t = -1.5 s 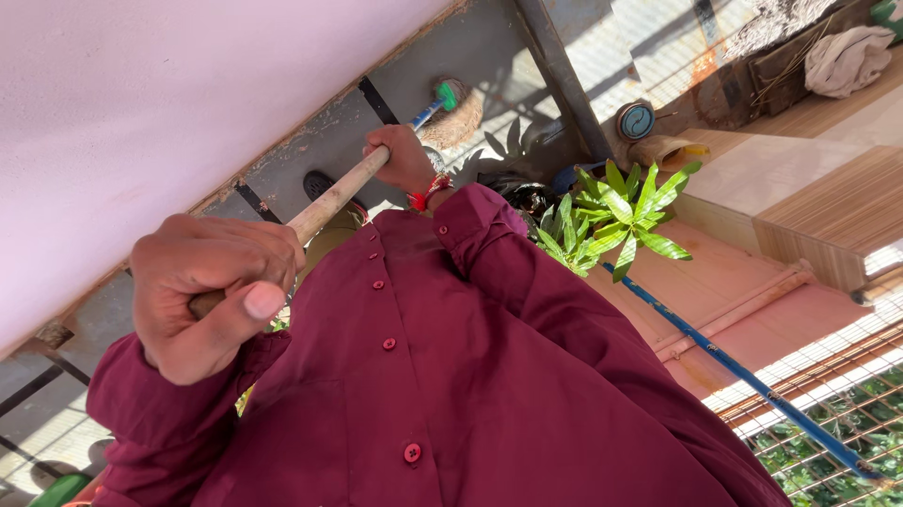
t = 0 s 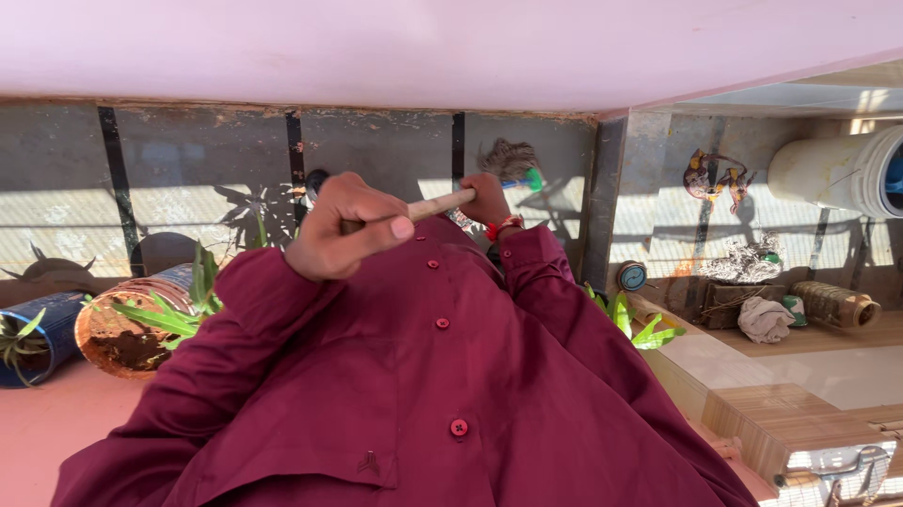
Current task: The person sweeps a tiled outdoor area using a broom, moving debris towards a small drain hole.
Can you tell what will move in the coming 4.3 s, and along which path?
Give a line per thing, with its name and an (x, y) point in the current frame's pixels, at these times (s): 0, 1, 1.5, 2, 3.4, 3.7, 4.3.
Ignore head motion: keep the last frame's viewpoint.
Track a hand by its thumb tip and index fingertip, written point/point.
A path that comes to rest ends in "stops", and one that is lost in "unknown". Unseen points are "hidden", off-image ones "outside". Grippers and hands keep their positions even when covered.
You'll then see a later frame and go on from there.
string mop with wooden handle: (461, 196) (191, 144) (226, 139) outside outside outside outside
left hand: (409, 225)/(368, 251) outside outside outside unknown
right hand: (460, 195)/(471, 194) (263, 169)/(289, 162) (288, 169)/(305, 164) outside outside outside outside

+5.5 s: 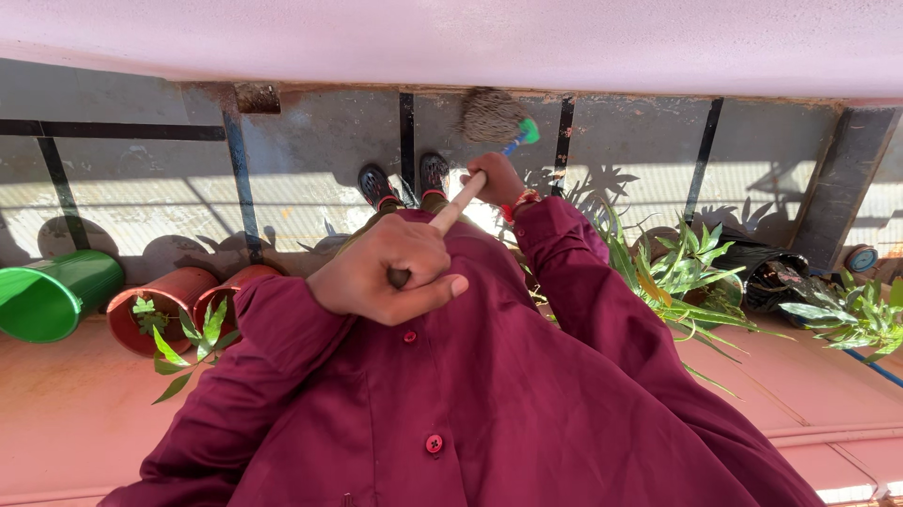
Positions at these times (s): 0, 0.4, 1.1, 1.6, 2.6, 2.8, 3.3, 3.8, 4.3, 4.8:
string mop with wooden handle: (473, 186) (426, 200) (26, 263) outside outside outside outside outside outside hidden
left hand: (459, 278)/(390, 273) (379, 285)/(303, 322) outside outside outside outside unknown
right hand: (461, 178)/(483, 180) (420, 197)/(439, 191) (167, 233)/(185, 212) outside outside outside outside outside outside outside

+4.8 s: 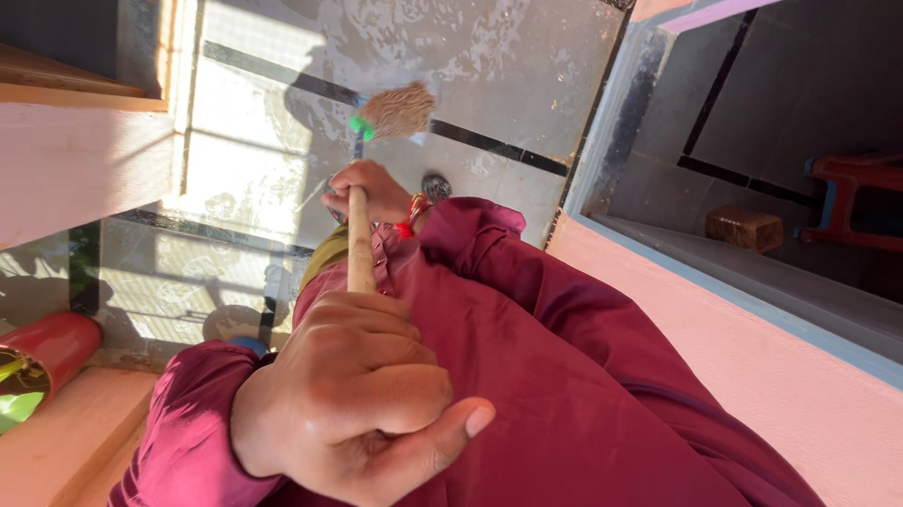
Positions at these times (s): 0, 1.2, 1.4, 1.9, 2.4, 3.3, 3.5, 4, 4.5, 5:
string mop with wooden handle: (357, 201) (428, 198) (348, 212) (183, 249) (294, 196) (368, 122) (292, 133) (147, 162) (426, 76) (656, 46)
left hand: (480, 405)/(394, 422) (406, 385)/(313, 378) (329, 452)/(221, 459) outside (316, 444)/(244, 426) (335, 228)/(275, 253) (277, 285)/(208, 314) (203, 356)/(110, 399) (538, 233)/(474, 233) (735, 112)/(678, 78)
right hand: (325, 199)/(358, 193) (412, 181)/(445, 184) (343, 199)/(378, 195) (205, 253)/(233, 232) (305, 194)/(335, 180) (363, 103)/(401, 112) (294, 119)/(331, 121) (169, 155)/(211, 144) (388, 81)/(422, 86) (591, 57)/(609, 79)

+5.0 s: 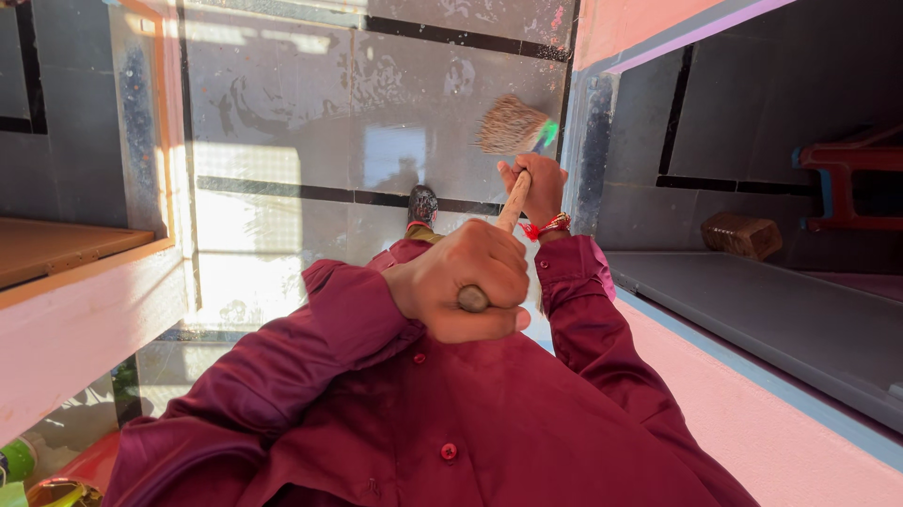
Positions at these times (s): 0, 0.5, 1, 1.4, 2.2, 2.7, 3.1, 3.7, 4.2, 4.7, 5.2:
string mop with wooden handle: (521, 186) (461, 142) (399, 138) (489, 119) (306, 170) (185, 242) (279, 173) (149, 180) (44, 354) (22, 320) outside
left hand: (523, 316)/(471, 297) (530, 266)/(473, 275) (583, 274)/(526, 283) (538, 231)/(498, 229) (401, 309)/(378, 312) (201, 363)/(171, 381) (264, 328)/(232, 330) (142, 344)/(115, 350) outside outside outside
right hand: (499, 165)/(521, 180) (425, 141)/(443, 146) (346, 157)/(380, 152) (451, 124)/(473, 130) (296, 179)/(318, 176) (227, 243)/(246, 230) (307, 164)/(329, 159) (203, 171)/(220, 163) (149, 343)/(156, 331) (153, 303)/(151, 280) (131, 73)/(130, 48)

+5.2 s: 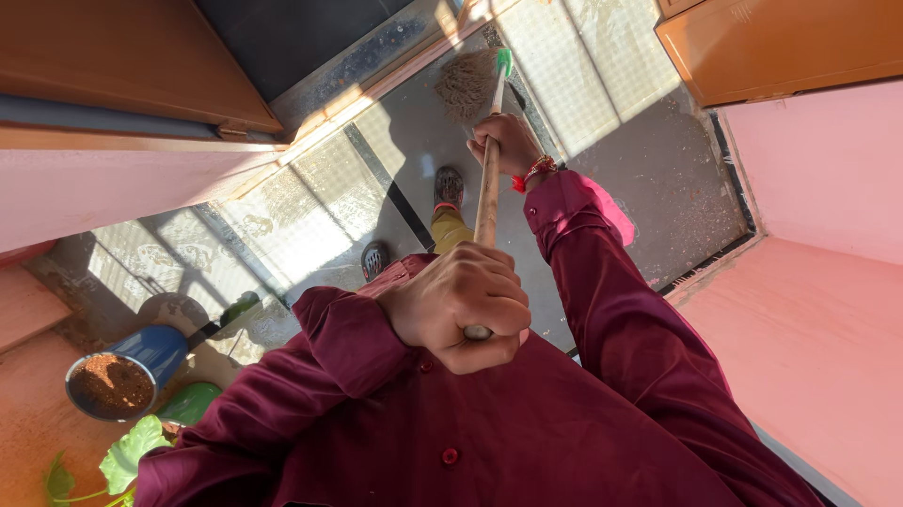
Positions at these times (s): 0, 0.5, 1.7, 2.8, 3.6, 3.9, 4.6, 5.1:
string mop with wooden handle: (491, 152) (466, 145) (517, 81) (555, 148) (512, 115) (524, 120) (614, 197) (724, 302)
left hand: (512, 333)/(491, 334) (636, 261)/(621, 261) (616, 173)/(607, 162) (553, 157)/(540, 148) (535, 245)/(509, 217) (499, 199)/(468, 172) (649, 228)/(600, 214) (809, 336)/(794, 322)
right hand: (472, 146)/(495, 145) (411, 168)/(438, 161) (454, 105)/(481, 108) (515, 157)/(534, 170) (464, 123)/(483, 124) (484, 131)/(503, 138) (558, 198)/(560, 185) (651, 282)/(655, 291)

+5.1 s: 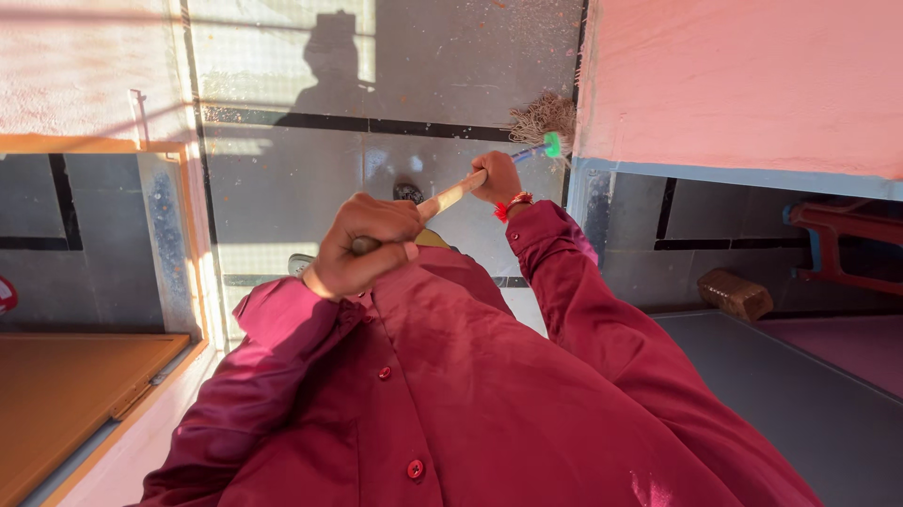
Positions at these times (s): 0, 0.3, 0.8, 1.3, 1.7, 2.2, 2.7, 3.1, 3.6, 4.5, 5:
string mop with wooden handle: (473, 182) (443, 154) (356, 171) (295, 123) (101, 28) (50, 48) (10, 134) (40, 29) outside outside outside
left hand: (411, 252)/(386, 255) (449, 298)/(403, 304) (407, 297)/(351, 310) (139, 121)/(158, 167) outside outside outside outside outside outside outside
right hand: (471, 179)/(482, 181) (416, 141)/(425, 137) (341, 175)/(368, 162) (332, 128)/(357, 130) (191, 71)/(218, 66) (133, 92)/(165, 76) (141, 191)/(158, 159) (173, 73)/(170, 56) (80, 140)/(88, 121) outside (148, 25)/outside

